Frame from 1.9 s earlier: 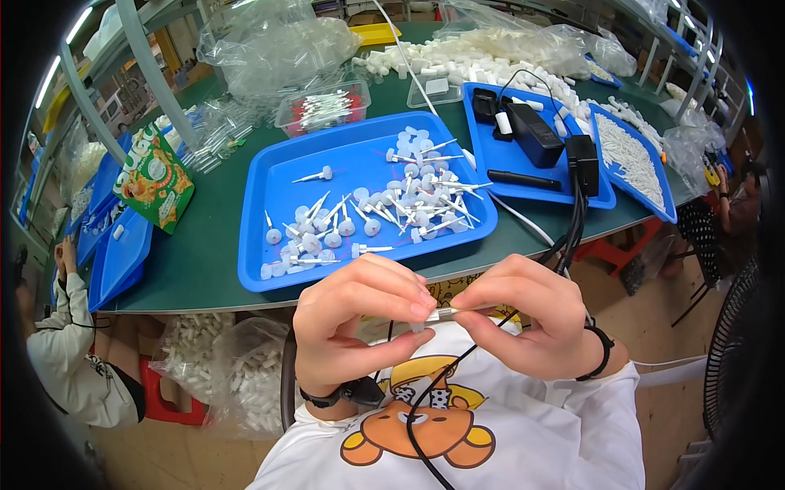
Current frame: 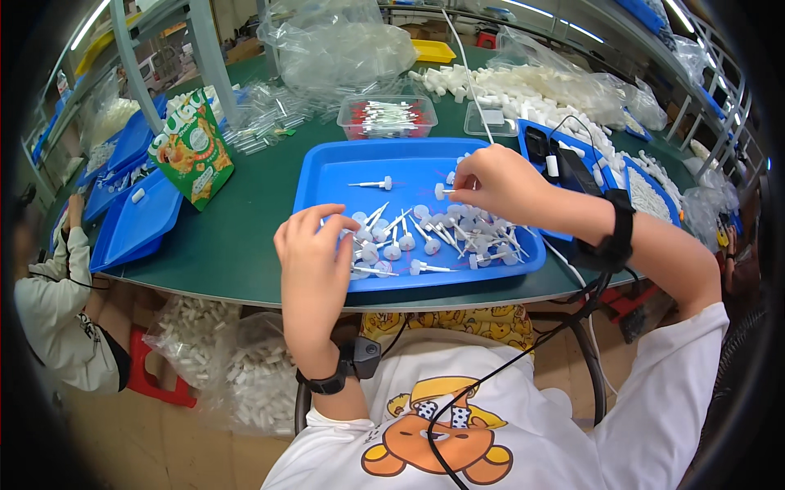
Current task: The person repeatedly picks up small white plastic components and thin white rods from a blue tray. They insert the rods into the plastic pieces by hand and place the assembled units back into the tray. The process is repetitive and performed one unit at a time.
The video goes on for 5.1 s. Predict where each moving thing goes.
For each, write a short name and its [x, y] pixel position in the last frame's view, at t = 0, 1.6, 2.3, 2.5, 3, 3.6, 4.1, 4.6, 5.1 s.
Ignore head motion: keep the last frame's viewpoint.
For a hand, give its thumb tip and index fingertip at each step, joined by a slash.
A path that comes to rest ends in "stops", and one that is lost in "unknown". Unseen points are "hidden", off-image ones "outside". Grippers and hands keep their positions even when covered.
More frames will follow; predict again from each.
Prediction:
round translucent plastic cap: hidden hidden [316, 221] [379, 226] [453, 305] [469, 322] [474, 321] [477, 306] [474, 290]
thin white rod with red wires: hidden hidden [429, 92] [464, 130] [529, 326] [527, 330] [529, 314] [529, 302] [529, 297]
left hand: [344, 236]/[348, 227] [304, 253]/[292, 248] [332, 224]/[319, 205] [385, 236]/[373, 202] [423, 327]/[452, 268] [440, 340]/[476, 292] [451, 338]/[478, 292] [473, 325]/[479, 280] [472, 306]/[475, 267]
right hand: [457, 200]/[466, 194] [401, 120]/[397, 114] [440, 97]/[434, 101] [499, 141]/[486, 140] [566, 328]/[559, 318] [565, 331]/[557, 327] [572, 316]/[559, 314] [568, 314]/[564, 309] [565, 309]/[571, 298]

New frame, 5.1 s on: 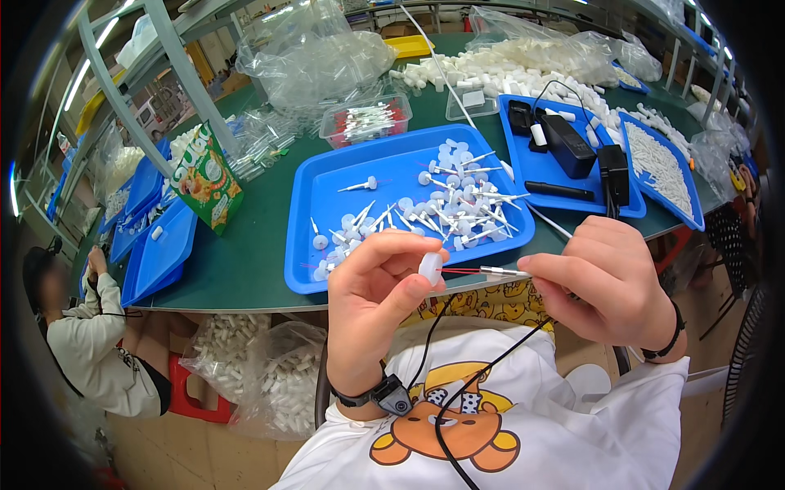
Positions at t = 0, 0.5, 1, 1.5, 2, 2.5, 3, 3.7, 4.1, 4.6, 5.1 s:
round translucent plastic cap: [430, 269] [454, 281] [471, 290] [476, 297] [482, 295] [485, 292] [469, 281] [462, 300] [457, 306] [456, 298] [444, 316]
thin white rod with red wires: [497, 271] [488, 284] [496, 292] [496, 296] [500, 290] [501, 280] [498, 282] [496, 289] [487, 284] [498, 300] [488, 301]
left hand: [430, 285]/[430, 247] [456, 303]/[451, 256] [474, 315]/[468, 265] [481, 325]/[477, 275] [485, 316]/[480, 279] [488, 308]/[485, 275] [472, 300]/[471, 266] [471, 318]/[461, 281] [470, 330]/[465, 279] [464, 321]/[450, 276] [460, 338]/[443, 296]
right hand: [543, 280]/[540, 266] [545, 293]/[533, 274] [515, 302]/[520, 268] [522, 302]/[517, 277] [506, 302]/[512, 282] [507, 291]/[494, 303] [589, 215]/[576, 219] [638, 173]/[637, 169] [645, 171]/[644, 170] [639, 168]/[640, 163] [557, 299]/[561, 282]

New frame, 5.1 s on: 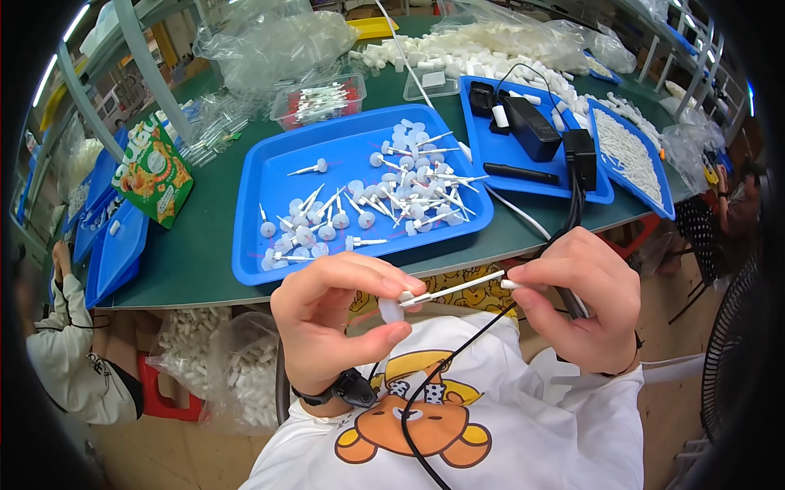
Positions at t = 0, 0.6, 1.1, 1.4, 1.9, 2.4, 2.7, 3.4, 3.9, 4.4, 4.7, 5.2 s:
round translucent plastic cap: [391, 310] [386, 309] [412, 315] [428, 319] [430, 320] [428, 325] [423, 325] [423, 325] [417, 323] [416, 324] [437, 321] [436, 292]
thin white rod with red wires: [439, 293] [442, 294] [449, 299] [457, 308] [458, 311] [458, 313] [453, 313] [453, 313] [446, 313] [447, 314] [457, 317] [453, 288]
small white tapered sleeve: [509, 284] [510, 286] [490, 296] [473, 306] [475, 310] [473, 313] [471, 311] [473, 311] [472, 310] [463, 314] [467, 302] [474, 287]
left hand: [410, 332]/[388, 289] [402, 326]/[389, 297] [415, 321]/[421, 301] [433, 329]/[441, 297] [434, 328]/[440, 292] [429, 331]/[432, 300] [426, 331]/[424, 300] [427, 330]/[426, 300] [422, 333]/[415, 299] [426, 335]/[419, 300] [441, 346]/[438, 295] [391, 330]/[397, 267]
right hand: [518, 290]/[522, 273] [514, 292]/[518, 273] [499, 303]/[502, 285] [483, 314]/[488, 295] [476, 316]/[486, 299] [472, 319]/[480, 303] [471, 322]/[477, 296] [474, 319]/[481, 300] [469, 323]/[475, 297] [468, 324]/[473, 302] [463, 327]/[470, 305] [463, 293]/[469, 279]

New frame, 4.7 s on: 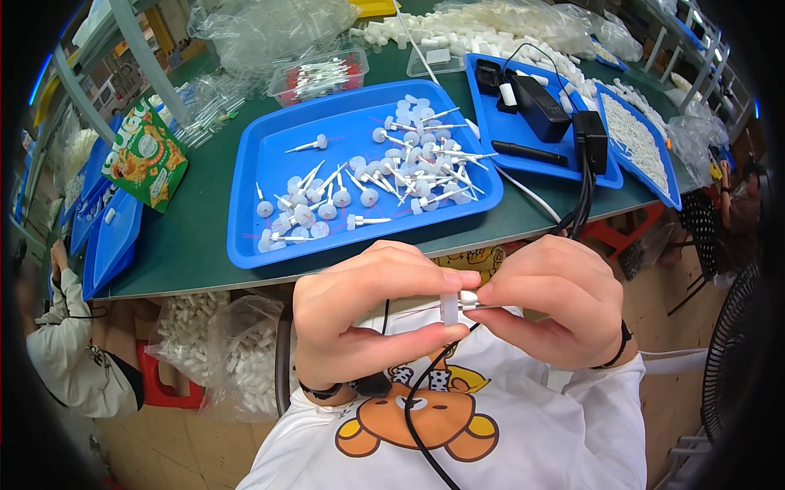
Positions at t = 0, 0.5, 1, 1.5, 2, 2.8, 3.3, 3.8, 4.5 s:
round translucent plastic cap: [449, 307] [445, 275] [397, 125] hidden hidden hidden hidden hidden hidden
thin white rod with red wires: [471, 303] [464, 271] hidden hidden hidden hidden hidden hidden hidden
small white tapered sleeve: [481, 287] [486, 270] hidden hidden hidden hidden hidden hidden hidden
round translucent plastic cap: hidden hidden hidden hidden hidden hidden [273, 246] [257, 250] [241, 245]
left hand: [452, 334]/[451, 279] [396, 315]/[404, 247] [288, 212]/[286, 195] [257, 217]/[262, 204] [236, 232]/[238, 228] [270, 231]/[256, 231] [268, 243]/[257, 243] [252, 250]/[242, 244] [233, 239]/[224, 243]
right hand: [476, 314]/[486, 290] [474, 276]/[481, 261] [407, 123]/[423, 119] [374, 69]/[385, 60] [346, 66]/[348, 61] [352, 75]/[350, 71] [338, 72]/[335, 68] [316, 72]/[314, 71] [313, 68]/[307, 65]

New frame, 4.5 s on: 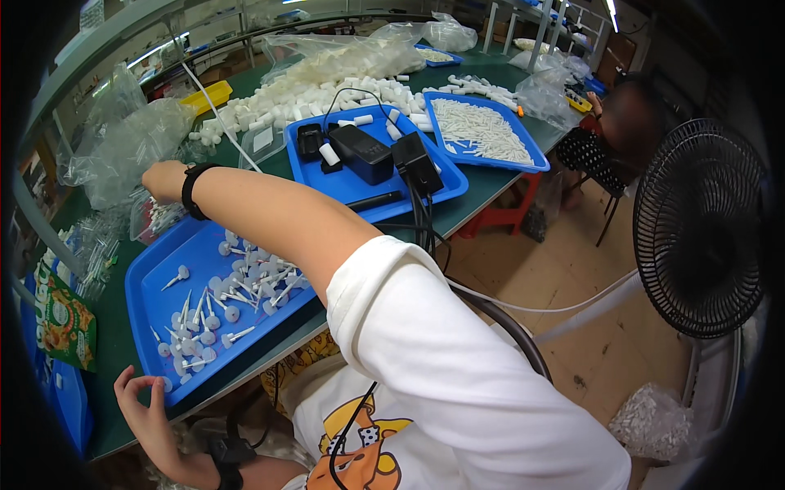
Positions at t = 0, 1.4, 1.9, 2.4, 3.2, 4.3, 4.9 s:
round translucent plastic cap: [164, 385] [218, 354] [260, 346] [271, 361] [281, 362] [288, 344] [307, 367]
thin white rod with red wires: hidden [311, 330] [339, 344] [355, 335] [358, 339] [367, 334] [367, 356]
left hand: [155, 382]/[151, 387] [219, 360]/[210, 341] [263, 366]/[256, 326] [260, 352]/[275, 354] [323, 353]/[320, 344] [302, 362]/[270, 299] [329, 386]/[302, 349]
right hand: [163, 193]/[158, 191] [336, 342]/[305, 329] [355, 350]/[327, 347] [362, 341]/[343, 334] [366, 345]/[353, 339] [373, 341]/[360, 331] [375, 363]/[361, 353]

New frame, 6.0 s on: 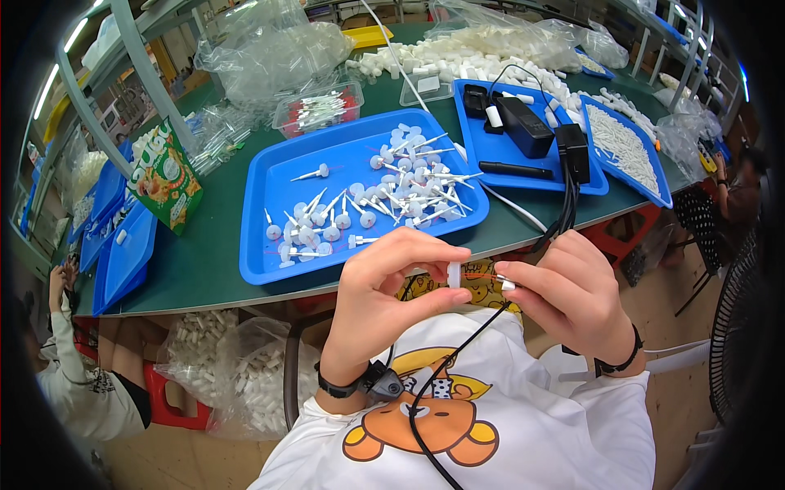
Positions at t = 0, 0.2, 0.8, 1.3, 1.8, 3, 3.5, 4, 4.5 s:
round translucent plastic cap: [454, 274] [452, 272] [465, 287] [473, 298] [471, 297] [466, 297] [443, 291] [421, 284] [419, 290]
thin white rod with red wires: [505, 282] [502, 283] [495, 292] [491, 300] [488, 293] [480, 289] [473, 291] [453, 275] [453, 278]
left hand: [463, 299]/[464, 252] [461, 298]/[454, 248] [471, 310]/[470, 266] [478, 319]/[476, 279] [477, 316]/[469, 284] [467, 315]/[462, 284] [451, 311]/[446, 278] [432, 308]/[424, 269] [432, 316]/[425, 272]
right hand: [508, 294]/[511, 266] [507, 298]/[509, 268] [504, 305]/[503, 274] [497, 306]/[500, 282] [485, 304]/[498, 289] [483, 298]/[475, 305] [576, 179]/[579, 196] [605, 158]/[608, 155] [603, 153]/[609, 152]

